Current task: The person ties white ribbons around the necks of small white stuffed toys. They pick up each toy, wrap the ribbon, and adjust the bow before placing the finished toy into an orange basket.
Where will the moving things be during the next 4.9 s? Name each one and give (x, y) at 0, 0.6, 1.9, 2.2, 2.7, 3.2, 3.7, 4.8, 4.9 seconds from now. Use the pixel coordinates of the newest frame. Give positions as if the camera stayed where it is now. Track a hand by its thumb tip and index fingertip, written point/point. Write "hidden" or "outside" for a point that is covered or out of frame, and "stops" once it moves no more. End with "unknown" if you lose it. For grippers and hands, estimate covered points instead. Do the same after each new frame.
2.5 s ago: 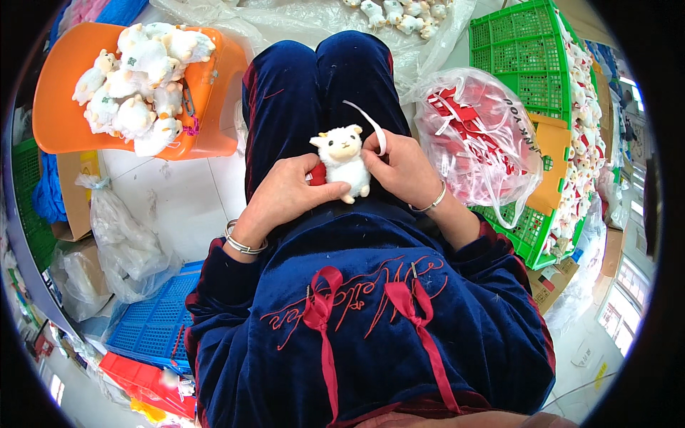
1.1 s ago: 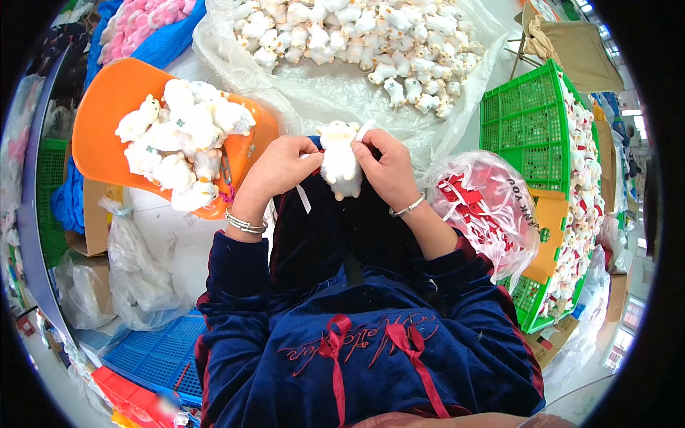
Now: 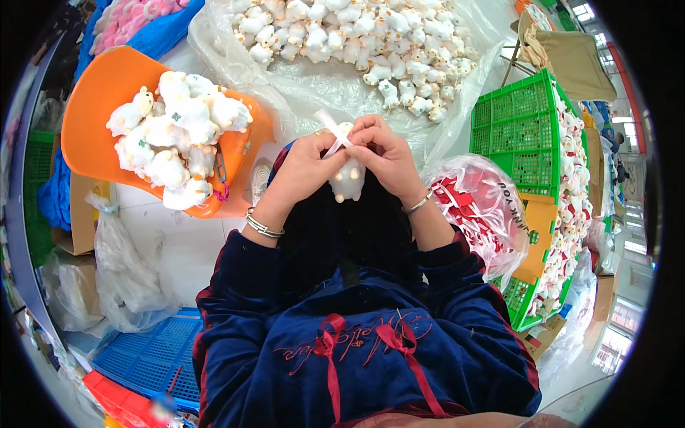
white ribbon with red fabric piece: (340, 137) (341, 143) (341, 140) (340, 140) (336, 142) (346, 149) (344, 153) (347, 161) (349, 154)
left hand: (350, 149)/(348, 149) (349, 147)/(348, 141) (345, 144)/(342, 139) (345, 143)/(342, 137) (348, 147)/(346, 140) (346, 153)/(343, 148) (341, 160)/(339, 156) (347, 152)/(347, 160) (349, 155)/(349, 161)
right hand: (350, 152)/(349, 148) (361, 133)/(356, 133) (354, 148)/(357, 153) (348, 151)/(353, 156) (348, 137)/(351, 134) (366, 152)/(368, 147) (363, 124)/(368, 138) (352, 160)/(358, 150) (353, 159)/(356, 148)

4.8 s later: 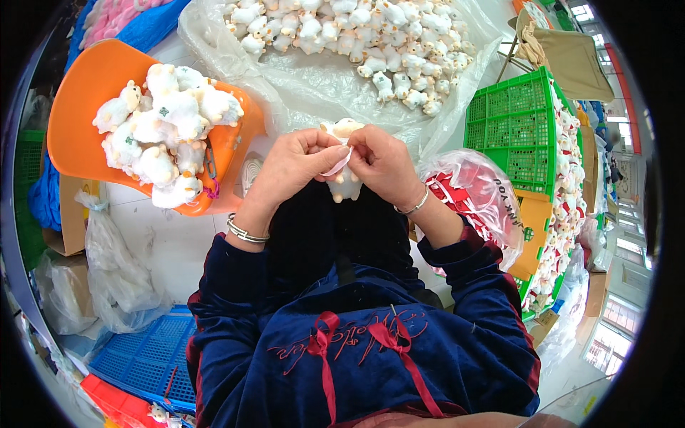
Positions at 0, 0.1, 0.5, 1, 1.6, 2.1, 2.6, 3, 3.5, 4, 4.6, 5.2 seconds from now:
white ribbon with red fabric piece: (342, 157) (345, 150) (349, 143) (353, 141) (363, 149) (364, 151) (359, 143) (360, 140) (360, 141) (362, 143) (356, 137) (354, 142)
left hand: (343, 147)/(343, 155) (345, 151)/(345, 157) (344, 149)/(348, 148) (355, 140)/(358, 136) (355, 144)/(355, 144) (356, 144)/(355, 143) (355, 148)/(357, 146) (354, 151)/(355, 147) (353, 151)/(355, 148) (358, 149)/(357, 148) (356, 143)/(354, 146) (353, 145)/(346, 152)
right hand: (348, 156)/(354, 146) (348, 155)/(352, 144) (354, 148)/(353, 136) (359, 141)/(358, 137) (377, 144)/(377, 160) (371, 157)/(369, 163) (368, 132)/(364, 129) (366, 136)/(362, 136) (365, 136)/(357, 133) (359, 140)/(357, 137) (362, 145)/(361, 140) (365, 153)/(363, 151)

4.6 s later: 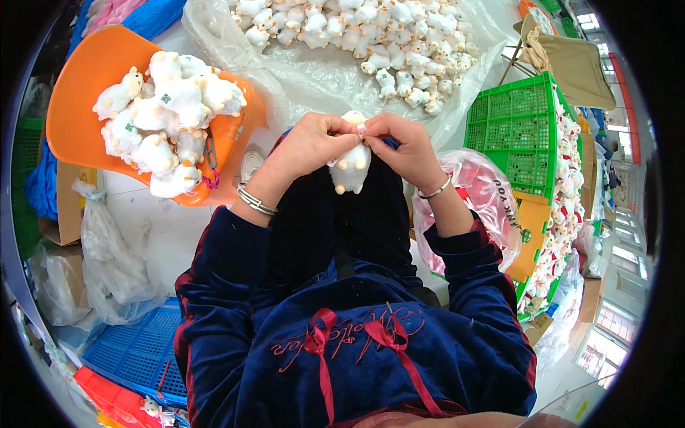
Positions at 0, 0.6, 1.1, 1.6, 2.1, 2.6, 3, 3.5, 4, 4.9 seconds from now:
white ribbon with red fabric piece: (361, 132) (358, 136) (358, 140) (355, 138) (359, 136) (360, 139) (363, 141) (356, 147) (361, 145) (356, 141)
left hand: (360, 137)/(358, 140) (357, 139)/(350, 146) (353, 138)/(345, 136) (349, 140)/(347, 138) (351, 135)/(351, 131) (343, 144)/(334, 141) (340, 133)/(331, 140) (357, 155)/(342, 145) (349, 135)/(343, 141) (342, 137)/(336, 133)
right hand: (366, 139)/(365, 134) (368, 148)/(367, 145) (364, 140)/(361, 139) (359, 140)/(365, 139) (360, 139)/(369, 140) (367, 145)/(373, 142) (400, 129)/(382, 136) (370, 151)/(369, 145) (366, 148)/(365, 149) (362, 156)/(366, 174)

